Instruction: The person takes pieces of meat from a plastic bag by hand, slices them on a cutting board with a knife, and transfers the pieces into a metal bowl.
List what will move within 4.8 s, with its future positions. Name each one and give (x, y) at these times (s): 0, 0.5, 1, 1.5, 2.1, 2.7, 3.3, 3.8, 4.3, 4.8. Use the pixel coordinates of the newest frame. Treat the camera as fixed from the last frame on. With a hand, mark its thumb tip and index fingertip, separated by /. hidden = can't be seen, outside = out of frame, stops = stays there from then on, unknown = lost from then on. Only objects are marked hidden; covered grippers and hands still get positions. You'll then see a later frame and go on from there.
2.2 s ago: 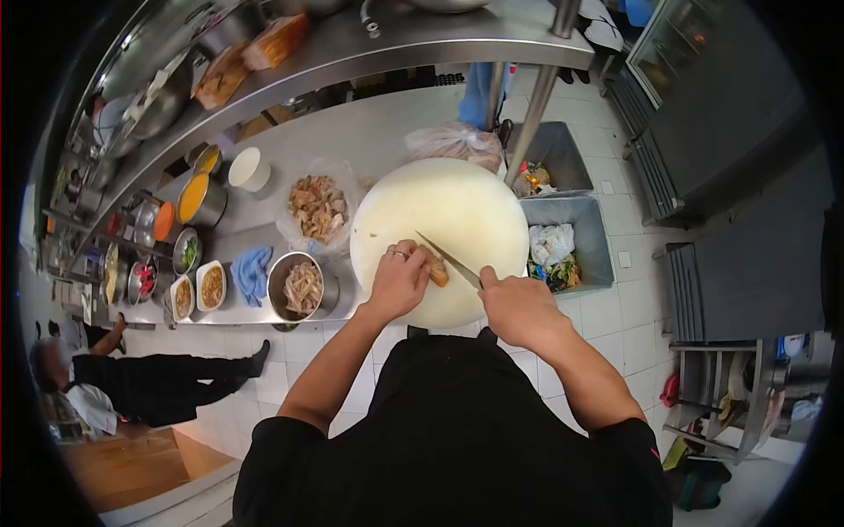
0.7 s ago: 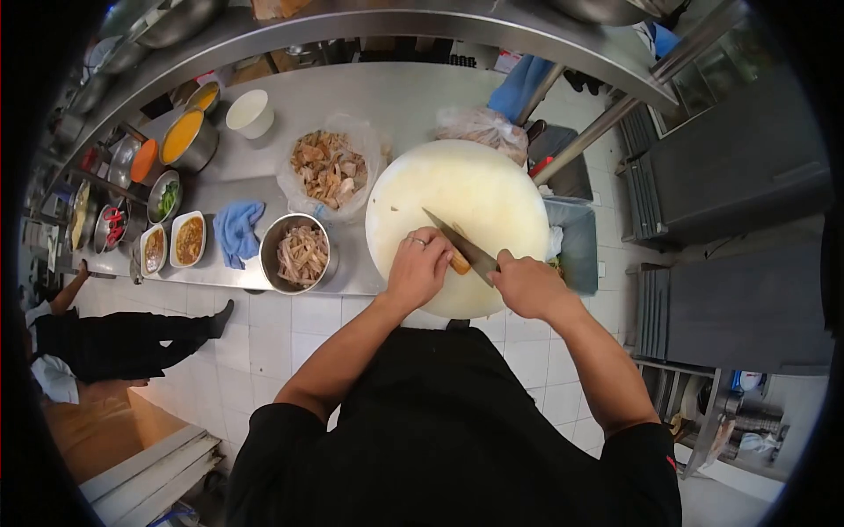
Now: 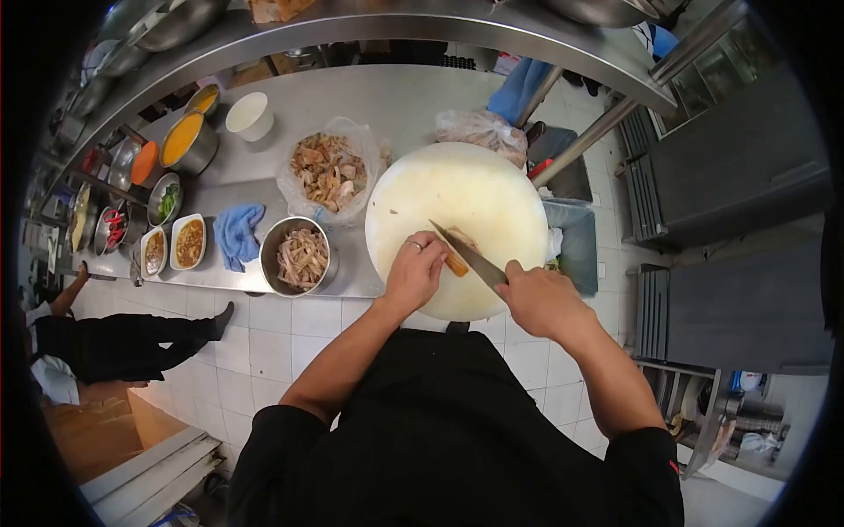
large kitchen knife: (481, 266) (473, 264) (483, 277) (466, 261) (476, 277) (531, 274) (509, 252) (515, 256) (504, 257) (496, 262)
piece of cooked meat with browned skin: (454, 260) (452, 259) (451, 262) (449, 261) (475, 243) (472, 250) (484, 255) (485, 255) (483, 255) (477, 255)
left hand: (442, 256)/(444, 252) (439, 255)/(444, 251) (439, 257)/(442, 253) (437, 256)/(439, 252) (374, 237)/(374, 225) (458, 238)/(460, 224) (471, 244)/(475, 238) (471, 245)/(473, 241) (467, 248)/(470, 242) (459, 251)/(461, 245)
right hand: (502, 287)/(520, 286) (491, 281)/(508, 279) (502, 290)/(521, 289) (483, 274)/(500, 269) (491, 292)/(499, 305) (549, 294)/(557, 301) (528, 268)/(537, 262) (536, 277)/(539, 271) (528, 275)/(531, 269) (522, 282)/(520, 278)

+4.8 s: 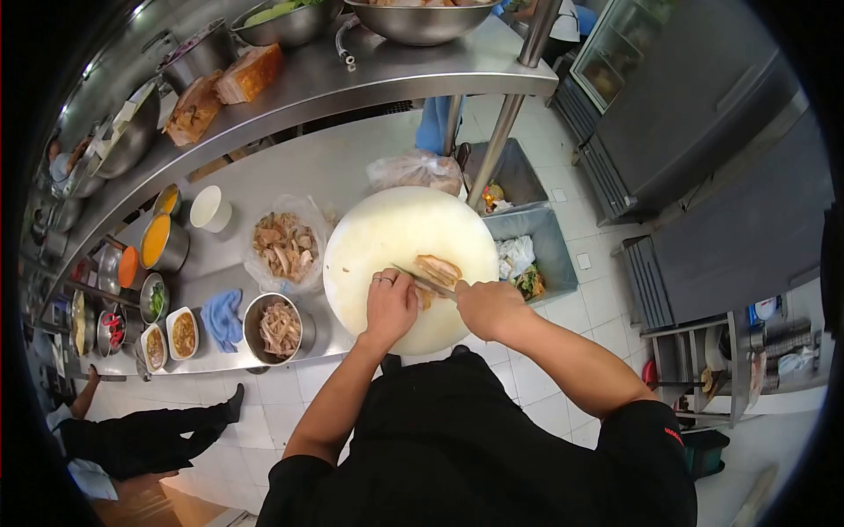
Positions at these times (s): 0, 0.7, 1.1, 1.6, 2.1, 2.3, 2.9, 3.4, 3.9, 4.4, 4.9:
large kitchen knife: (442, 290) (436, 294) (436, 293) (435, 295) (435, 288) (436, 297) (479, 280) (467, 296) (475, 276) (461, 267) (487, 278)
left hand: (409, 289)/(410, 283) (407, 295)/(406, 291) (403, 297)/(404, 292) (398, 292)/(400, 287) (393, 289)/(394, 285) (391, 288)/(392, 284) (406, 295)/(393, 272) (441, 285)/(411, 256) (429, 283)/(418, 266) (429, 276)/(427, 268) (416, 282)/(398, 262)
right hand: (471, 301)/(471, 298) (467, 310)/(467, 304) (461, 310)/(469, 301) (463, 317)/(464, 311) (452, 296)/(467, 291) (458, 311)/(471, 304) (498, 291)/(502, 302) (482, 303)/(490, 309) (502, 295)/(511, 284) (481, 281)/(491, 273) (505, 286)/(511, 294)

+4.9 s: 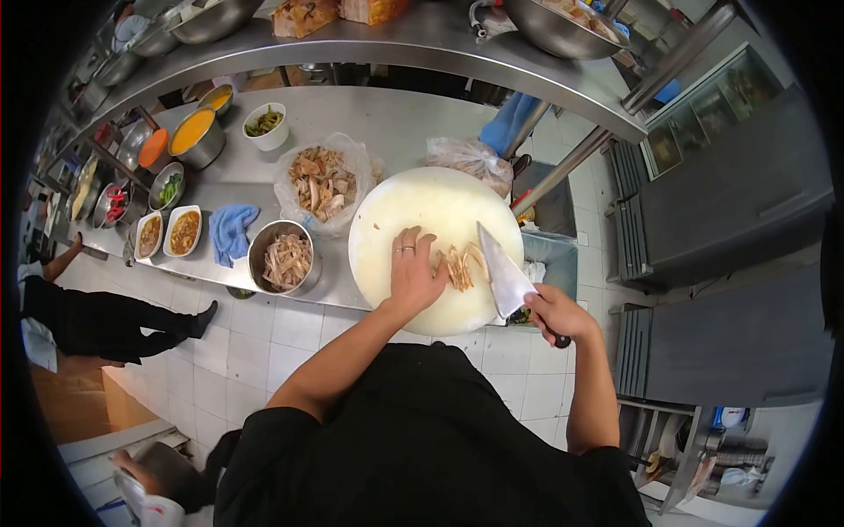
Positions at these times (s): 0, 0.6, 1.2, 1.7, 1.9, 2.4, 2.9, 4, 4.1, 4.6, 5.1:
large kitchen knife: (512, 285) (505, 288) (322, 278) (434, 266) (437, 261) (440, 258) (441, 257) (435, 258) (435, 259) (441, 264) (459, 277)
piece of cooked meat with browned skin: (460, 267) (479, 267) hidden hidden hidden hidden hidden hidden hidden hidden hidden
pale chunk of cooked meat: hidden hidden hidden hidden hidden hidden hidden hidden hidden (390, 230) (423, 281)
left hand: (443, 264)/(433, 238) (487, 273)/(471, 240) (285, 238)/(269, 222) (306, 213)/(304, 203) (335, 199)/(331, 190) (358, 146)/(364, 150) (360, 184)/(360, 177) (316, 154)/(312, 153) (314, 159)/(311, 158) (393, 234)/(386, 232) (418, 276)/(415, 264)
right hand: (526, 298)/(527, 308) (510, 301)/(511, 309) (332, 288)/(341, 294) (439, 284)/(440, 288) (438, 285)/(443, 286) (440, 281)/(443, 284) (442, 278)/(444, 282) (439, 282)/(440, 284) (438, 284)/(441, 285) (454, 289)/(454, 280) (482, 303)/(487, 290)

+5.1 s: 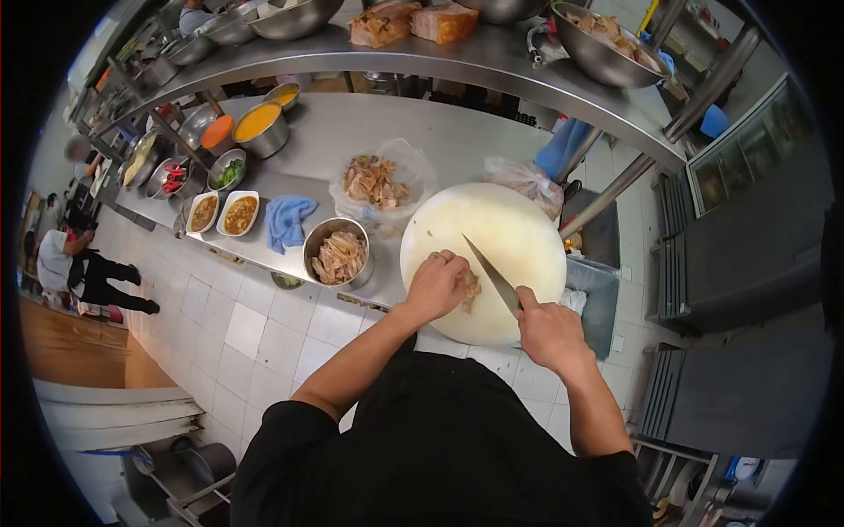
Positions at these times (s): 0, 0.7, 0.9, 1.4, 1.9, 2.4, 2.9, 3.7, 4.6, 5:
large kitchen knife: (502, 287) (490, 290) (492, 291) (513, 297) (502, 294) (492, 295) (484, 288) (464, 273) (454, 278) (452, 278)
pale chunk of cooked meat: (468, 289) (465, 288) (466, 289) (476, 292) (463, 287) (475, 289) (456, 293) (449, 283) (443, 286) (444, 279)
left hand: (464, 283)/(463, 272) (457, 282)/(461, 277) (457, 285)/(463, 276) (469, 299)/(479, 283) (455, 296)/(460, 281) (469, 285)/(470, 282) (446, 287)/(448, 278) (438, 276)/(438, 270) (434, 282)/(434, 280) (433, 281)/(434, 280)
right hand: (522, 314)/(528, 303) (512, 311)/(518, 304) (512, 306)/(520, 301) (527, 319)/(536, 315) (518, 320)/(529, 315) (506, 322)/(518, 319) (505, 311)/(514, 306) (486, 291)/(491, 287) (477, 289)/(480, 285) (476, 290)/(480, 285)

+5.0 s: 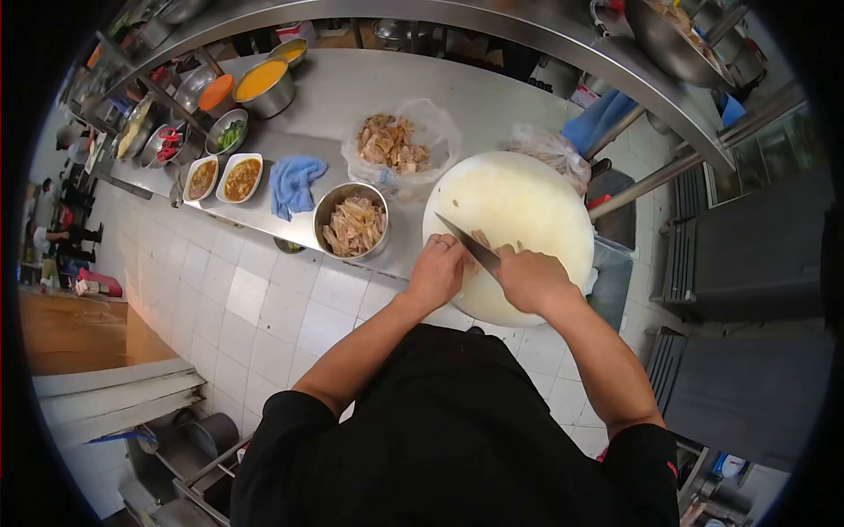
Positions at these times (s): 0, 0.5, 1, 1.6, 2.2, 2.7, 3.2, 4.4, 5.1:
large kitchen knife: (484, 257) (549, 270) (475, 255) (487, 239) (498, 235) (495, 233) (495, 232) (502, 252) (489, 262)
clear plastic bag of meat: (398, 145) (398, 145) (398, 145) (398, 145) (403, 118) (405, 155) (402, 149) stops
left hand: (460, 257)/(462, 257) (470, 267)/(464, 233) (468, 237)/(463, 213) (390, 162)/(392, 150) (423, 144)/(419, 132) (408, 125)/(400, 121) (406, 112)/(403, 108) (464, 239)/(470, 231) (460, 238)/(464, 234)
right hand: (511, 272)/(513, 266) (561, 288)/(558, 293) (473, 271)/(470, 275) (489, 259)/(489, 263) (496, 255)/(494, 263) (496, 251)/(493, 257) (496, 253)/(492, 257) (511, 289)/(522, 282) (493, 286)/(509, 286)

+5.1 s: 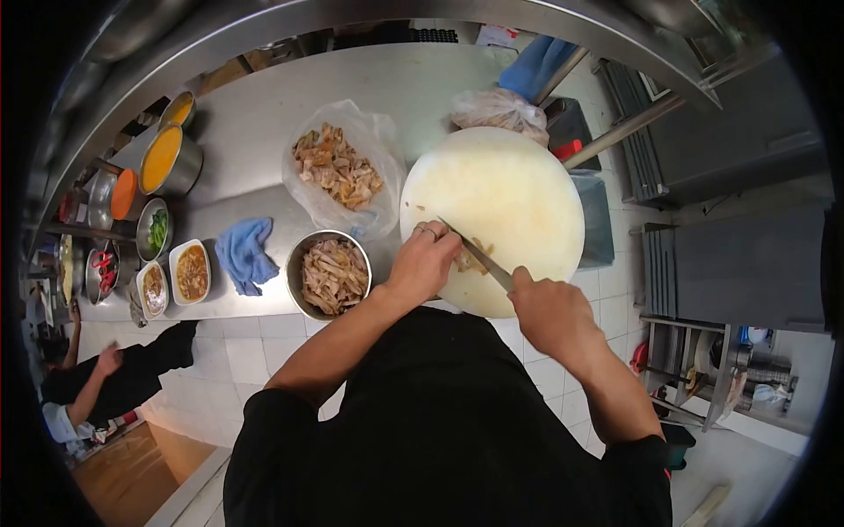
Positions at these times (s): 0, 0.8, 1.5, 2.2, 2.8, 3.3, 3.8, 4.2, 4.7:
large kitchen knife: (496, 270) (482, 260) (489, 251) (488, 263) (544, 271) (471, 262) (457, 236) (470, 229) (465, 231)
small piece of cooked meat: (468, 256) (460, 257) (459, 253) (471, 244) (481, 245) hidden hidden hidden hidden
left hand: (452, 251)/(455, 246) (445, 253)/(450, 250) (447, 248)/(453, 242) (441, 243)/(444, 241) (449, 244)/(441, 211) (463, 239)/(450, 209) (322, 215)/(312, 195) (358, 173)/(359, 168) (344, 174)/(341, 173)
right hand: (510, 294)/(525, 287) (503, 280)/(517, 275) (504, 269)/(521, 265) (515, 288)/(522, 281) (555, 287)/(554, 300) (468, 278)/(466, 286) (468, 258)/(468, 265) (477, 250)/(477, 256) (475, 257)/(475, 255)

